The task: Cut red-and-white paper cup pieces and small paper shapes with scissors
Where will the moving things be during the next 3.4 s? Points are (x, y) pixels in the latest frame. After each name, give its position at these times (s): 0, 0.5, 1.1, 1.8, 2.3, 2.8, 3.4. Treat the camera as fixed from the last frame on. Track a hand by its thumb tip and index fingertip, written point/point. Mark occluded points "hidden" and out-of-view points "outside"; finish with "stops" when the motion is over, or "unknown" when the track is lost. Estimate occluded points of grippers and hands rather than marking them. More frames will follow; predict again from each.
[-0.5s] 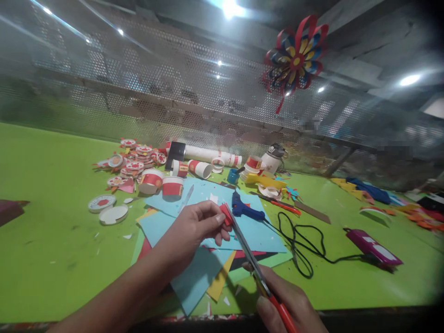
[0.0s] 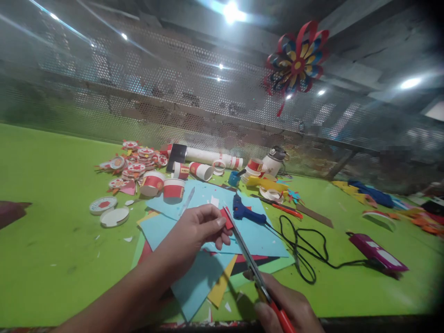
scissors with red and yellow handles: hidden (269, 273) (276, 266) (271, 265) hidden hidden (224, 193)
small red paper piece: (227, 218) (221, 221) (220, 210) (222, 217) (221, 217) (219, 217) hidden
left hand: (229, 221)/(228, 230) (223, 220)/(223, 227) (224, 216)/(221, 209) (226, 217)/(219, 224) unknown

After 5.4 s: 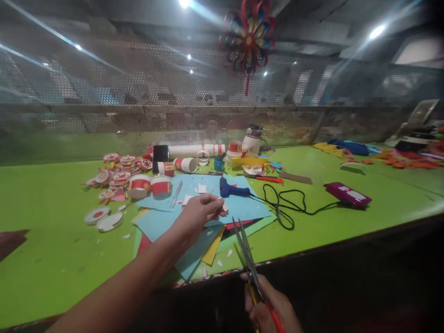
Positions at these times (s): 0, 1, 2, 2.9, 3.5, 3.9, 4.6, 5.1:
scissors with red and yellow handles: (254, 280) (253, 283) (254, 286) (252, 283) (252, 283) (252, 284) (261, 287) (261, 288)
small white paper cup piece: (224, 209) (230, 217) (231, 218) (231, 218) (232, 219) (231, 219) (231, 224) (230, 223)
left hand: (228, 200)/(223, 206) (232, 207)/(231, 217) (233, 209)/(231, 218) (233, 209)/(231, 220) (233, 210)/(231, 219) (233, 210)/(230, 219) (236, 214)/(229, 223) (236, 214)/(229, 223)
right hand: (256, 299)/(240, 282) (250, 301)/(240, 280) (248, 299)/(241, 283) (248, 294)/(240, 286) (246, 291)/(239, 293) (246, 292)/(239, 291) (258, 304)/(246, 297) (260, 303)/(247, 295)

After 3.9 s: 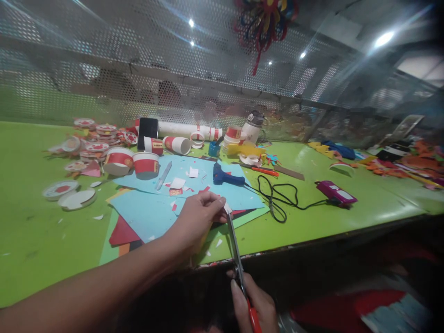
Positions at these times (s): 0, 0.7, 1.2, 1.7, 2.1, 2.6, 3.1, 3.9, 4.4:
scissors with red and yellow handles: (239, 275) (248, 278) (249, 279) (250, 280) (250, 280) (249, 283) (248, 282) (247, 279) (246, 278)
right hand: (234, 284)/(224, 281) (246, 297)/(231, 286) (248, 296)/(232, 284) (247, 293)/(232, 283) (247, 292)/(232, 282) (242, 297)/(231, 293) unknown

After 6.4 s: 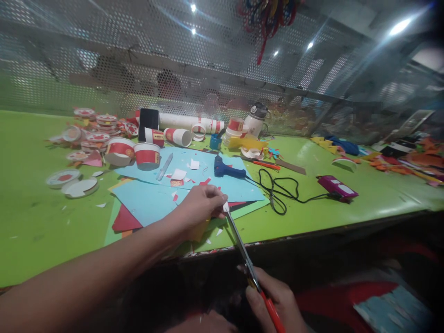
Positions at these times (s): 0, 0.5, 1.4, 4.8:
scissors with red and yellow handles: (253, 275) (253, 275) (247, 266) hidden
small white paper cup piece: (225, 206) (225, 200) (226, 197) (227, 202)
left hand: (234, 197)/(225, 206) (232, 190)/(223, 200) (230, 188)/(223, 197) (231, 193)/(225, 203)
right hand: (249, 289)/(238, 272) (246, 294)/(237, 269) (240, 279)/(232, 262) unknown

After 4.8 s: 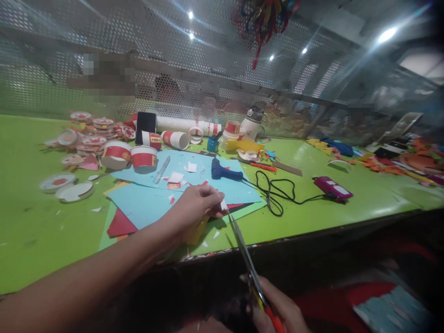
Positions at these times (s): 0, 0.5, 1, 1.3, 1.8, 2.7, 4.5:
scissors with red and yellow handles: hidden (246, 269) (244, 266) (242, 264) (241, 263) (238, 263) hidden

